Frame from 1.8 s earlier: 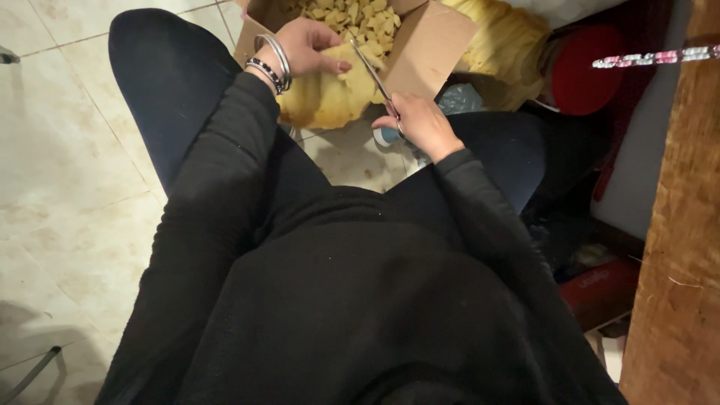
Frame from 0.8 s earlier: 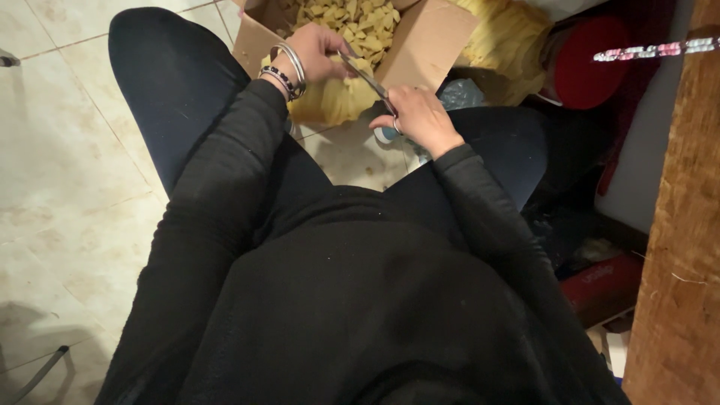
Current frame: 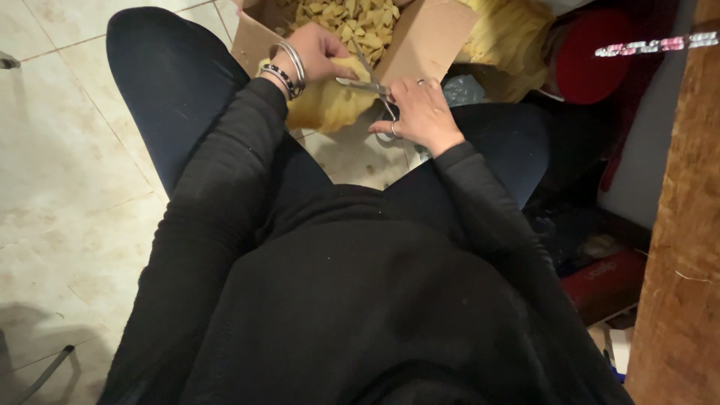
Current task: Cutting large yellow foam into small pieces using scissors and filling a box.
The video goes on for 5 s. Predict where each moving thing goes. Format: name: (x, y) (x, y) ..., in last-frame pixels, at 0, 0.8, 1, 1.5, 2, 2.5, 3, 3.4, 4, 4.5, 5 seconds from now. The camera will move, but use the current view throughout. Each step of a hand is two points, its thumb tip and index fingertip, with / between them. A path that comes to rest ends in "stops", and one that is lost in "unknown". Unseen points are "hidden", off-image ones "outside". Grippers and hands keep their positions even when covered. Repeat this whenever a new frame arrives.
metal scissors: (379, 89) (382, 87) (405, 70) (414, 60) (420, 70) (367, 105) (368, 103) (363, 113) stops
yellow foam sheet: (330, 99) (327, 84) (342, 80) (332, 79) (333, 70) (317, 60) (294, 59) (306, 70) (301, 73) (312, 84) (292, 66)
left hand: (348, 76)/(345, 65) (344, 63)/(336, 51) (348, 70)/(353, 52) (393, 142)/(386, 56) (353, 81)/(372, 57) (341, 74)/(358, 73) (317, 72)/(336, 62) (331, 83)/(341, 73) (328, 78)/(335, 66) (334, 96)/(343, 85) (320, 75)/(330, 69)
right hand: (369, 135)/(396, 102) (380, 124)/(405, 113) (393, 104)/(400, 89) (384, 73)/(387, 76) (391, 73)/(387, 74) (349, 137)/(370, 129) (354, 135)/(374, 138) (351, 148)/(371, 136) (346, 142)/(367, 142) (355, 141)/(365, 146) (352, 140)/(369, 147)

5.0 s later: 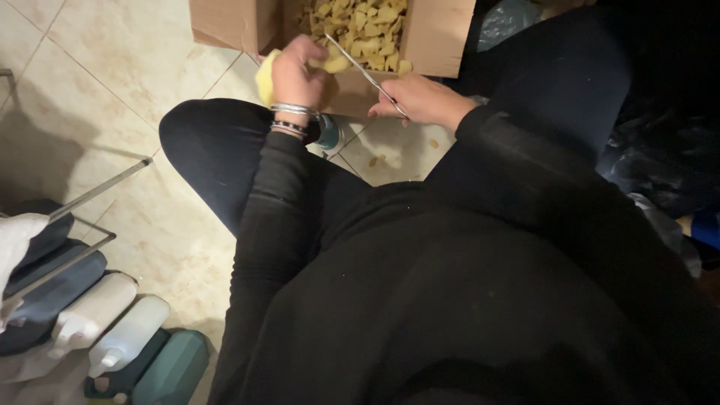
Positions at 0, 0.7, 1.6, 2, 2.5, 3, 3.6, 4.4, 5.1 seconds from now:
metal scissors: (371, 80) (368, 75) (365, 74) (365, 73) (363, 71) (371, 72) (367, 72) (379, 31) outside
yellow foam sheet: (290, 77) (330, 81) (299, 78) (295, 73) (298, 74) (288, 65) (322, 89) (332, 56) (336, 19)
left hand: (319, 67)/(323, 59) (341, 59)/(333, 49) (334, 61)/(329, 49) (327, 63)/(328, 44) (331, 72)/(331, 55) (323, 62)/(318, 46) (330, 70)/(302, 28) (358, 60)/(322, 21) (289, 46)/(304, 32)
right hand: (371, 118)/(394, 114) (360, 108)/(382, 100) (358, 106)/(378, 110) (361, 104)/(375, 114) (363, 107)/(381, 114) (366, 111)/(390, 92) (372, 122)/(391, 85) (356, 63)/(369, 57) (405, 19)/(392, 24)

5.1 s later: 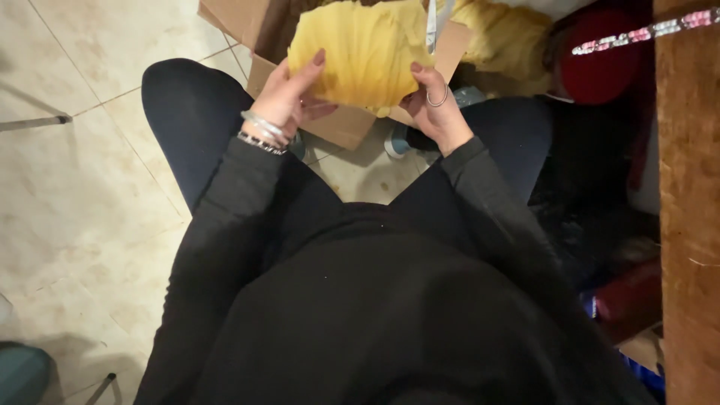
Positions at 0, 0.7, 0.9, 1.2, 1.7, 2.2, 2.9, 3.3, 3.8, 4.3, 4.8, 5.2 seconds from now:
metal scissors: (432, 47) (393, 97) (389, 106) (383, 103) (381, 108) (373, 115) (373, 104) (383, 102) (380, 111) (376, 107) (396, 99) (397, 100)
yellow foam sheet: (360, 54) (331, 69) (324, 79) (325, 79) (324, 84) (326, 83) (318, 80) (317, 79) (327, 93) (321, 88) (339, 97) (336, 101)
left hand: (319, 61)/(327, 56) (298, 85)/(280, 70) (286, 90)/(272, 79) (290, 93)/(276, 83) (292, 93)/(278, 83) (300, 100)/(284, 88) (292, 96)/(275, 89) (290, 96)/(274, 87) (308, 109)/(292, 94) (295, 102)/(279, 92) (316, 116)/(308, 82) (315, 117)/(306, 79)
right hand: (416, 74)/(404, 75) (379, 133)/(393, 126) (377, 140)/(388, 129) (370, 136)/(383, 138) (372, 135)/(376, 147) (357, 136)/(368, 136) (358, 128)/(365, 143) (372, 129)/(374, 135) (362, 138)/(386, 135) (363, 133)/(377, 143) (382, 144)/(407, 105) (385, 136)/(416, 119)

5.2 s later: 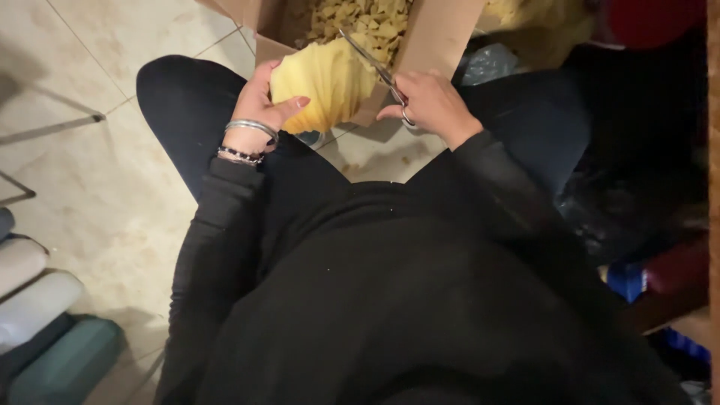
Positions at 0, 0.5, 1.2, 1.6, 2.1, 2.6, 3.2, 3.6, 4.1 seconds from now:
metal scissors: (387, 79) (392, 76) (387, 93) (383, 88) (401, 85) (386, 89) (393, 78) (378, 82) (380, 84)
right hand: (378, 118)/(409, 98) (388, 113)/(413, 109) (394, 138)/(409, 103) (386, 128)/(411, 110) (404, 123)/(421, 99) (386, 130)/(406, 103) (391, 113)/(408, 101) (378, 130)/(405, 96) (382, 124)/(407, 107)

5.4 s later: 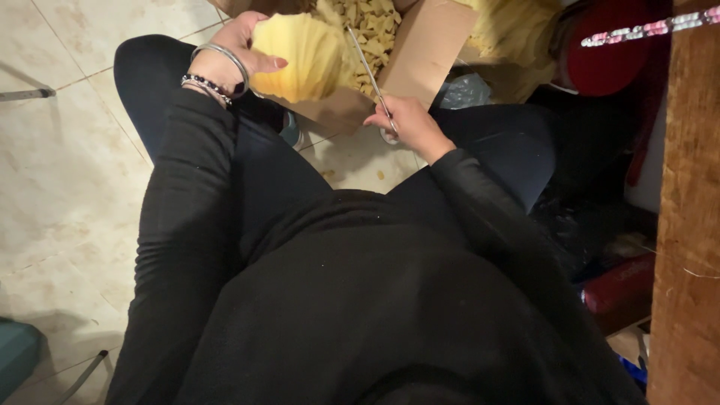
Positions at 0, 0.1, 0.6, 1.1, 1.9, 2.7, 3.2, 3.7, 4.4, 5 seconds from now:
metal scissors: (376, 89) (382, 84) (375, 96) (373, 89) (365, 92) (367, 92) (376, 83) (359, 82) (400, 59) (384, 64)
yellow foam sheet: (296, 57) (295, 57) (300, 63) (300, 49) (304, 49) (303, 50) (304, 33) (314, 1) (368, 36) (340, 69)
left hand: (278, 68)/(273, 31) (277, 68)/(272, 29) (277, 72)/(278, 29) (274, 60)/(282, 26) (281, 64)/(285, 34) (280, 63)/(285, 32) (285, 48)/(269, 13) (275, 5)/(283, 1) (345, 86)/(334, 53) (339, 84)/(341, 52)
right hand: (366, 124)/(386, 126) (379, 112)/(385, 122) (367, 121)/(382, 127) (371, 113)/(369, 122) (359, 116)/(362, 125) (352, 122)/(373, 124) (370, 110)/(370, 120) (353, 115)/(354, 125) (374, 80)/(366, 66) (367, 102)/(376, 104)

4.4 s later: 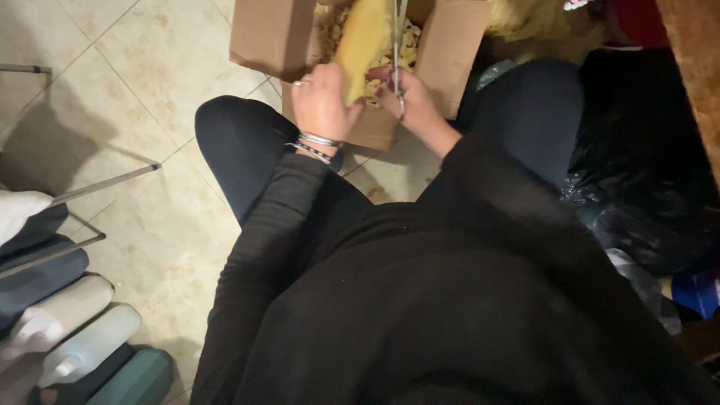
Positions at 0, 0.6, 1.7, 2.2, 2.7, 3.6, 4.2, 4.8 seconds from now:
metal scissors: (397, 58) (384, 68) (368, 101) (375, 105) (376, 108) (382, 113) (384, 115) (385, 90)
yellow foam sheet: (362, 47) (345, 87) (315, 64) (335, 83) (320, 74) (362, 114) (352, 117) (342, 125)
left hand: (357, 99)/(337, 74) (348, 101)/(342, 71) (325, 72)/(319, 61) (355, 97)/(337, 68) (331, 85)/(310, 60) (361, 109)/(353, 67) (329, 67)/(332, 65) (331, 81)/(318, 85)
right hand: (376, 88)/(369, 75) (378, 109)/(388, 107) (365, 145)/(385, 129) (365, 145)/(386, 122) (371, 145)/(391, 132) (385, 153)/(410, 126) (385, 152)/(408, 133) (383, 121)/(393, 126)

